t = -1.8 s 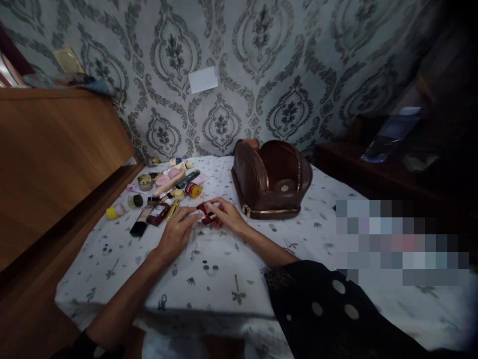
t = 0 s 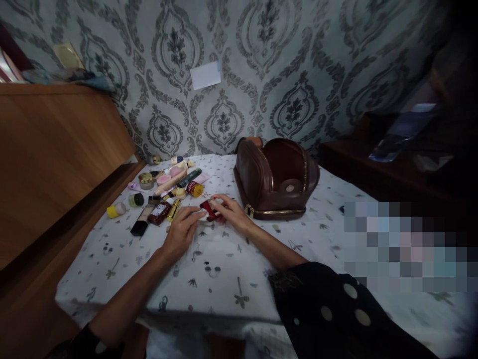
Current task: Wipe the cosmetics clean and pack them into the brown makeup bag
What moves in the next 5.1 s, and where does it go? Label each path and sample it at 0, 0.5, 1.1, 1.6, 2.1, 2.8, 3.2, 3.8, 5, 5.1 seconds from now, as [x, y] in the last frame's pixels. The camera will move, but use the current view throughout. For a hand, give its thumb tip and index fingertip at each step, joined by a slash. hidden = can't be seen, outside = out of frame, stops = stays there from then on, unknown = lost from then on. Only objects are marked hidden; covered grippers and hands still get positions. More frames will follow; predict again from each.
right hand: [209, 202]/[208, 201] [208, 206]/[206, 200] [206, 205]/[207, 208] [208, 204]/[205, 199] [205, 211]/[204, 202] [207, 203]/[211, 208] [210, 203]/[208, 202] [206, 207]/[205, 205] [213, 197]/[215, 205] [213, 197]/[215, 206]

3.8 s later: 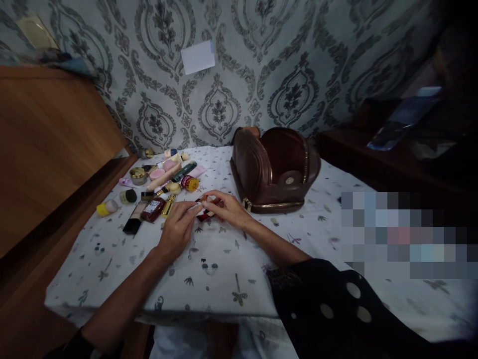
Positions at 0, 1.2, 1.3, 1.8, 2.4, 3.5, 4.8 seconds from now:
white wipe: [199, 211] [205, 213] [205, 214] [194, 210] [192, 212] [191, 205] [193, 219]
left hand: [193, 215]/[206, 206] [200, 218]/[213, 210] [199, 218]/[211, 210] [195, 213]/[200, 208] [196, 210]/[198, 208] [195, 202]/[197, 202] [201, 210]/[202, 208]
right hand: [202, 203]/[201, 200] [209, 192]/[211, 200] [209, 192]/[211, 201] [208, 203]/[206, 200] [207, 223]/[203, 202] [205, 222]/[204, 199] [206, 224]/[205, 197]

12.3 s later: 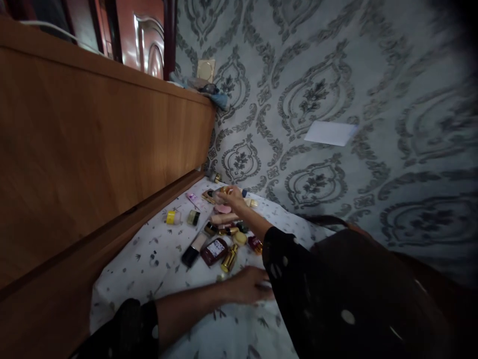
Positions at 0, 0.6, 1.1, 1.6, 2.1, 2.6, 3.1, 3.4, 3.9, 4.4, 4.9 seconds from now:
white wipe: hidden [253, 264] [258, 263] [275, 259] [283, 267] [284, 281] [292, 287] [289, 283] [270, 273] [269, 275] [273, 281]
frosted jar with gold lid: [221, 195] [290, 264] [276, 264] [273, 265] [276, 267] [288, 286] [290, 288] [284, 291] [288, 290] [293, 286] [295, 285]
left hand: [273, 294]/[274, 296] [262, 263]/[261, 262] [265, 259]/[260, 259] [275, 259]/[281, 258] [276, 273]/[291, 269] [281, 279]/[293, 276] [286, 287]/[300, 285] [283, 279]/[297, 281] [277, 271]/[277, 271] [279, 275]/[276, 273] [286, 282]/[278, 279]
right hand: [217, 192]/[225, 190] [284, 263]/[294, 254] [266, 272]/[276, 255] [266, 276]/[272, 253] [266, 279]/[276, 255] [281, 295]/[288, 273] [280, 299]/[290, 271] [279, 304]/[284, 272] [281, 303]/[288, 274] [284, 298]/[294, 273] [286, 294]/[296, 277]

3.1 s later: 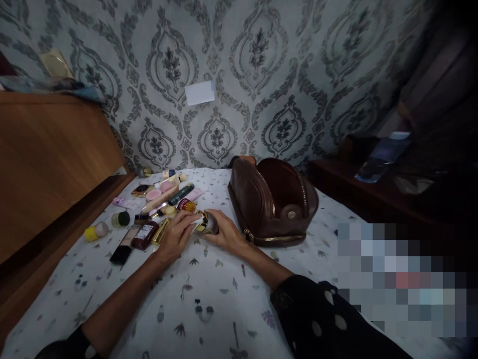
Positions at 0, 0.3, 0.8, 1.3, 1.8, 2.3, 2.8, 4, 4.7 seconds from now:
white wipe: [197, 221] [195, 221] [187, 222] [188, 225] [190, 227] [195, 227] [200, 228] [193, 224] [189, 223]
left hand: [193, 224]/[202, 217] [189, 220]/[201, 215] [189, 218]/[194, 217] [191, 220]/[195, 219] [195, 221]/[197, 223] [198, 225]/[198, 226] [202, 228]/[204, 226] [196, 223]/[203, 217] [192, 220]/[197, 214]

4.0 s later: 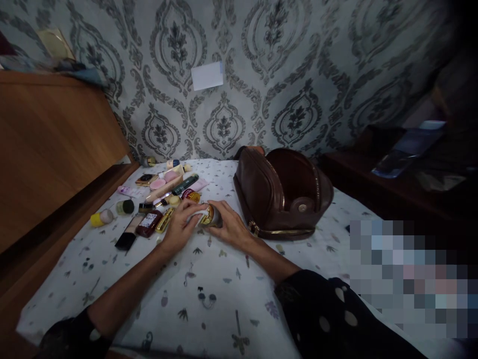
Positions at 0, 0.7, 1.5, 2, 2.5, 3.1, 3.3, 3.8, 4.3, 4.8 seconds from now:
left hand: [200, 213]/[208, 208] [196, 210]/[202, 204] [201, 214]/[206, 211] [200, 212]/[204, 209] [199, 212]/[204, 208] [196, 211]/[201, 209] [196, 210]/[201, 209] [197, 210]/[202, 206] [203, 203]/[200, 211] [210, 198]/[208, 198]
right hand: [207, 227]/[205, 204] [206, 225]/[210, 205] [206, 226]/[211, 205] [206, 224]/[210, 203] [209, 218]/[208, 201] [211, 215]/[213, 203] stops

